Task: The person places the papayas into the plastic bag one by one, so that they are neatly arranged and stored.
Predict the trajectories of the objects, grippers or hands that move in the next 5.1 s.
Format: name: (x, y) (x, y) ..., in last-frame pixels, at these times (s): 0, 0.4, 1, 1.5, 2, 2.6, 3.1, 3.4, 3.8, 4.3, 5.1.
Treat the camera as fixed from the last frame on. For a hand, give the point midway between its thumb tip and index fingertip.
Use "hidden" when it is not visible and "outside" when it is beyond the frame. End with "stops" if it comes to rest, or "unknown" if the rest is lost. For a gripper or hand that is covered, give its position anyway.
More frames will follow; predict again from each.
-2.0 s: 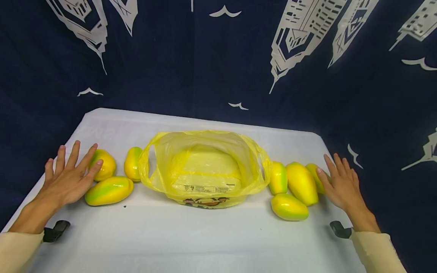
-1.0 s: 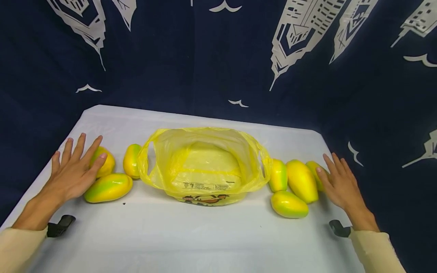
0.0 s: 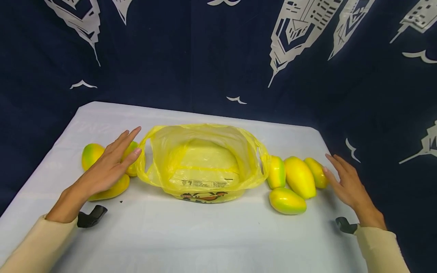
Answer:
small yellow-green papaya: (316, 172) (316, 172) (316, 172) (316, 172) (317, 171) (321, 171) (322, 164) (324, 157) (317, 152) (313, 145) (289, 136)
left hand: (143, 140) (149, 138) (161, 139) (163, 140) stops
right hand: (330, 161) (328, 164) (326, 165) (323, 165) (322, 167) (330, 166) (332, 159) (334, 153) (327, 148) (323, 143) (298, 133)

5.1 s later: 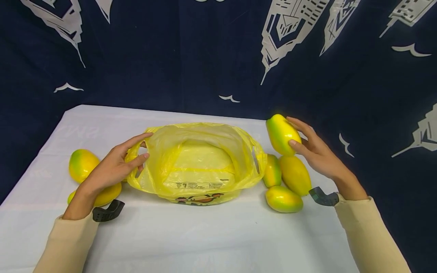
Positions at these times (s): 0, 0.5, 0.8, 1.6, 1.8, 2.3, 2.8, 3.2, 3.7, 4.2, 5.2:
small yellow-green papaya: (283, 135) (264, 132) (253, 134) (217, 141) (205, 150) (191, 163) (182, 177) (180, 182) stops
right hand: (293, 130) (271, 128) (260, 130) (221, 140) (209, 146) (192, 159) (183, 172) (182, 177) (183, 180) (181, 170) (207, 147)

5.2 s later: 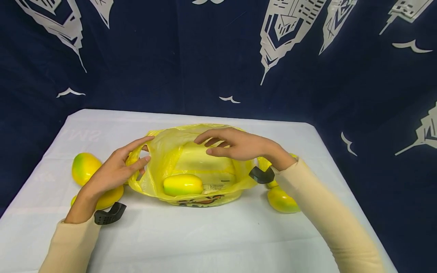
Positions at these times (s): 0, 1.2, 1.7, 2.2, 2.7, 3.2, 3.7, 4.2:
large yellow papaya: (294, 158) (294, 158) (294, 158) (294, 158) (294, 158) (300, 177) stops
right hand: (207, 148) (284, 137) (302, 145) (305, 156) (300, 163) stops

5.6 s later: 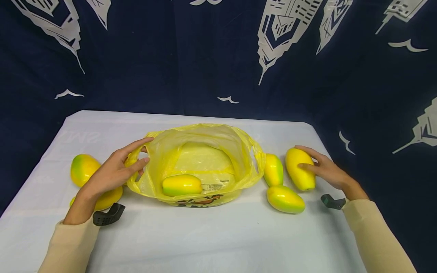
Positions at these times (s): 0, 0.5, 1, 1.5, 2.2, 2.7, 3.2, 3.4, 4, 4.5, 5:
large yellow papaya: (300, 169) (303, 162) (301, 154) (295, 145) (276, 142) (253, 144) (231, 151) (224, 154) (222, 163) (224, 164) (225, 166)
right hand: (302, 155) (307, 147) (306, 139) (301, 130) (281, 125) (257, 127) (232, 135) (225, 139) (220, 149) (223, 154) (223, 156)

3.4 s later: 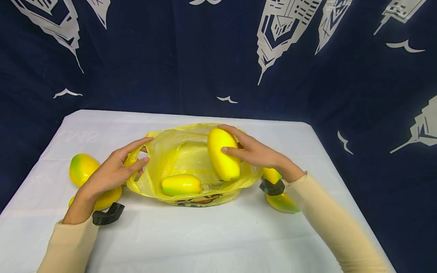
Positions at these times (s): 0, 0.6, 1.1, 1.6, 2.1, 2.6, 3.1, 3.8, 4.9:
large yellow papaya: (224, 154) (221, 163) (224, 164) stops
right hand: (225, 139) (219, 148) (222, 153) stops

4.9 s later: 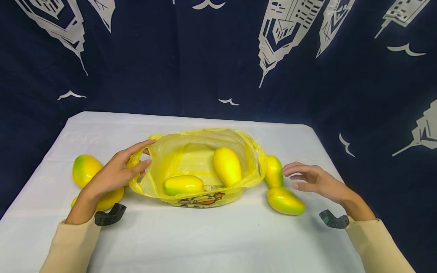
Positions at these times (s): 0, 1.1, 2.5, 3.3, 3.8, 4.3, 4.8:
yellow papaya with green streak: (285, 201) (287, 204) (287, 206) (291, 200) (291, 188) (283, 168) (271, 157)
right hand: (292, 179) (289, 198) (289, 200) (292, 191) (294, 176) (287, 156) (274, 142)

